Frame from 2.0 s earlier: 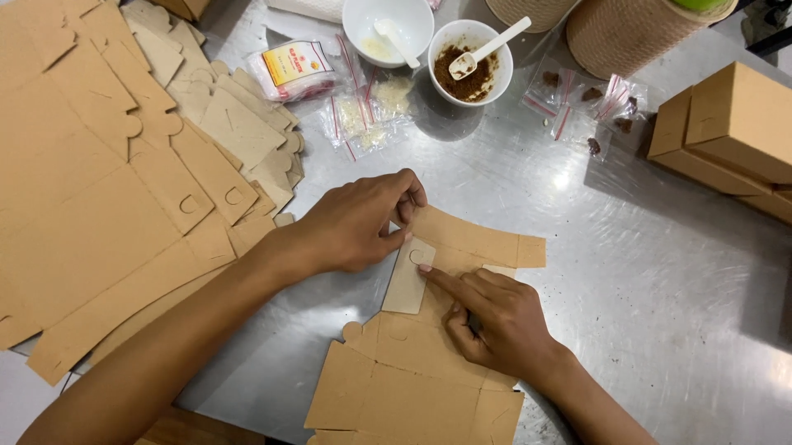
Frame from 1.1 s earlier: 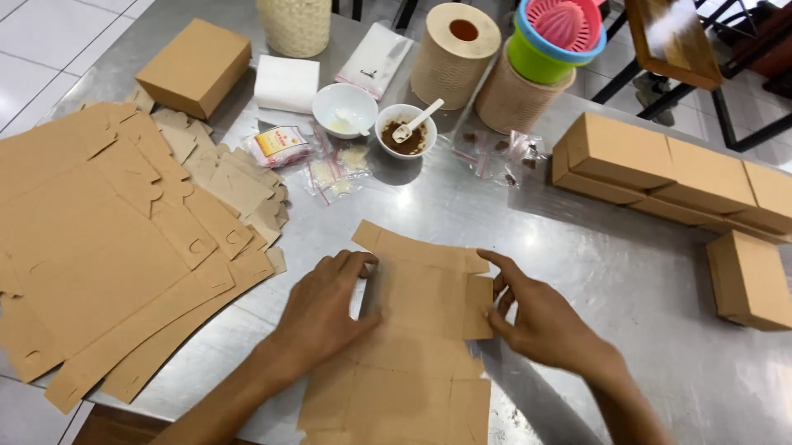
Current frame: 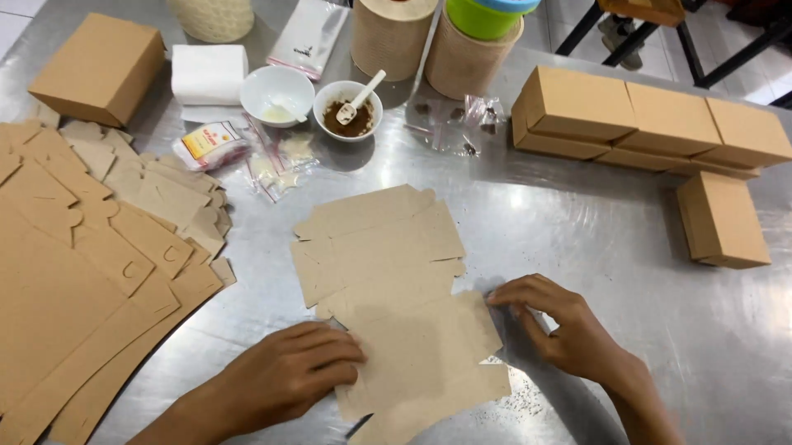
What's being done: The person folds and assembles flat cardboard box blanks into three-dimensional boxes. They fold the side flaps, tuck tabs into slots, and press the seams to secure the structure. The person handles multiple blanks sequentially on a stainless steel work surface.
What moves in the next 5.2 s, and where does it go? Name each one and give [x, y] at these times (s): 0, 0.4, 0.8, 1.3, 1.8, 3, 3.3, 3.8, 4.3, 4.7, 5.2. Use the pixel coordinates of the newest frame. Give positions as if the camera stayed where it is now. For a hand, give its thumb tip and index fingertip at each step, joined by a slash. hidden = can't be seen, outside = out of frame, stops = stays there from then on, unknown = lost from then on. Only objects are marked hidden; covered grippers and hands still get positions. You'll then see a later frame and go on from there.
left hand: [341, 371]/[345, 381] [388, 369]/[392, 308] [416, 323]/[419, 259] [408, 330]/[430, 278] [417, 330]/[418, 299] [418, 321]/[427, 284] stops
right hand: [516, 308]/[491, 305] [475, 279]/[470, 271] [455, 278]/[460, 277] [429, 303]/[432, 300] [446, 279]/[425, 223] [434, 282]/[419, 205] [432, 272]/[420, 206] [433, 272]/[420, 207] [436, 289]/[420, 206] [441, 297]/[421, 208] [433, 277]/[419, 208]

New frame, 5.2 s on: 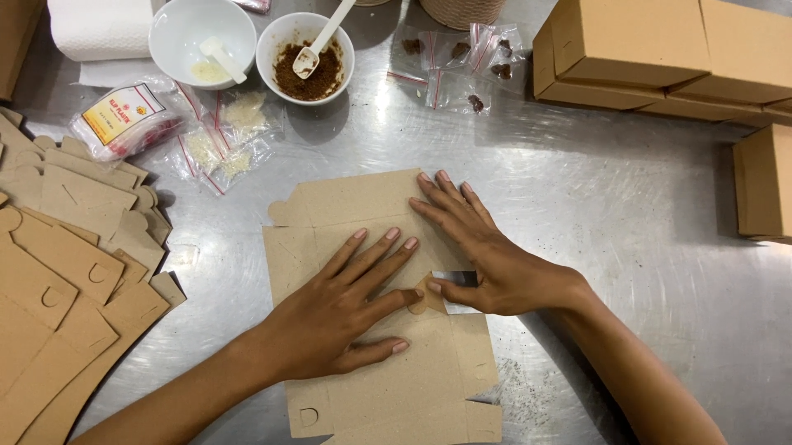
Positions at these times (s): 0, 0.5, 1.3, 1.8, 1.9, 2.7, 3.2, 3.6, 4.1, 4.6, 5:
left hand: [409, 345]/[418, 296] [410, 346]/[417, 297] [408, 345]/[422, 295] [372, 320]/[396, 281] [314, 304]/[349, 261] [315, 306]/[321, 249] [329, 299]/[321, 239] [327, 304]/[320, 238] [323, 328]/[322, 235] [325, 333]/[322, 237] [323, 340]/[323, 237]
right hand: [426, 286]/[407, 199] [428, 269]/[408, 199] [432, 304]/[410, 196] [422, 285]/[408, 198] [420, 281]/[406, 197] [416, 313]/[325, 281] [421, 311]/[328, 306] [418, 308]/[323, 310] [405, 307]/[320, 312] stops

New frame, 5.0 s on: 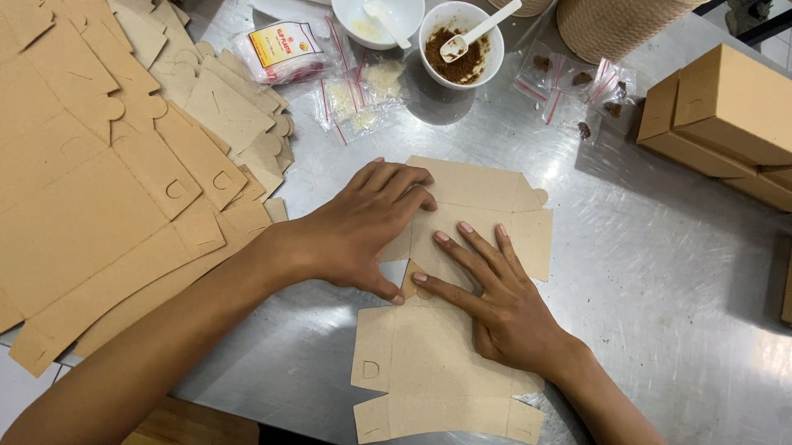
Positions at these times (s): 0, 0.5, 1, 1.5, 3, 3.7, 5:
flat brown cardboard box blank: [457, 288] [457, 289] [457, 289] [457, 289] [459, 292] [460, 296] [482, 310]
left hand: [398, 307]/[428, 212] [409, 266]/[429, 212] [410, 285]/[431, 213] [399, 304]/[432, 212] [408, 292]/[438, 212] [408, 279]/[440, 218] [413, 301]/[413, 290]
right hand: [483, 299]/[418, 278] [488, 303]/[419, 279] [488, 299]/[420, 279] [485, 301]/[420, 280] [480, 293]/[423, 278] [486, 296]/[439, 273] [553, 320]/[544, 304]

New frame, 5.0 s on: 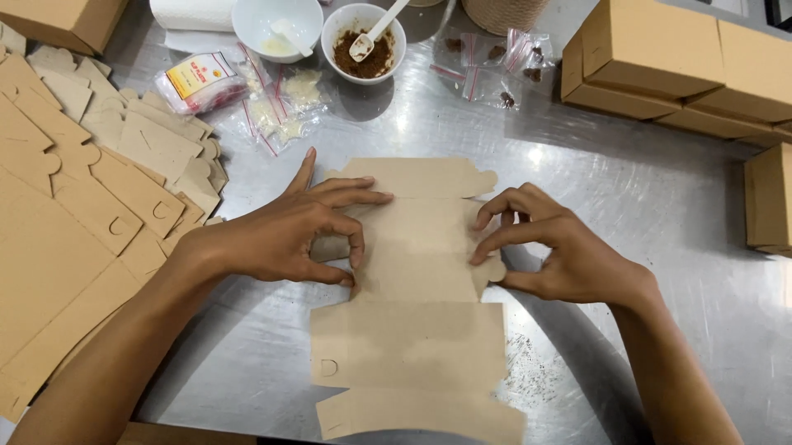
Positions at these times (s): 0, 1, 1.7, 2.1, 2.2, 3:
flat brown cardboard box blank: [417, 282] [430, 245] [425, 247] stops
left hand: [352, 286]/[351, 276] [333, 254]/[313, 268] [470, 296]/[453, 234] [483, 302]/[463, 241] [481, 301]/[466, 240] [475, 316]/[475, 247]
right hand: [487, 279]/[473, 265] [489, 238]/[490, 244] [493, 240]/[480, 231] [478, 246]/[481, 192] [476, 242]/[479, 185] [480, 209]/[480, 176]

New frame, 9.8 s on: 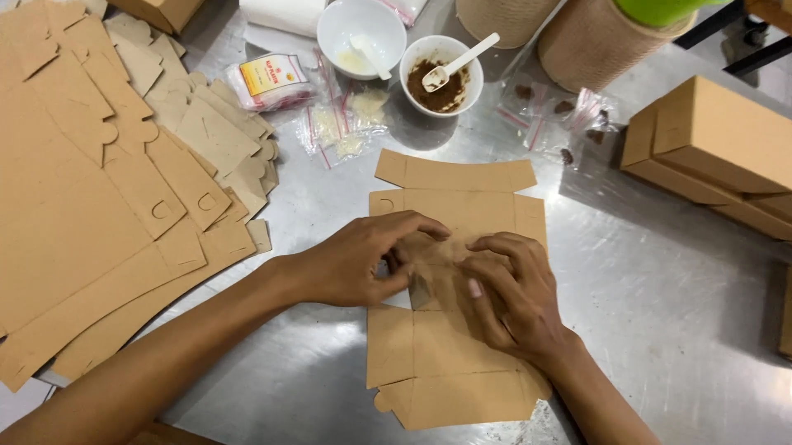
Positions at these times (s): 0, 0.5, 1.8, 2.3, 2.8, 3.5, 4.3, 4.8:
left hand: [405, 271]/[444, 237] [419, 288]/[445, 249] [416, 308]/[442, 246] [411, 285]/[441, 244] [406, 271]/[438, 242] [418, 304]/[441, 248] [404, 275]/[440, 246] [410, 278]/[439, 247]
right hand: [477, 282]/[459, 269] [451, 312]/[431, 298] stops

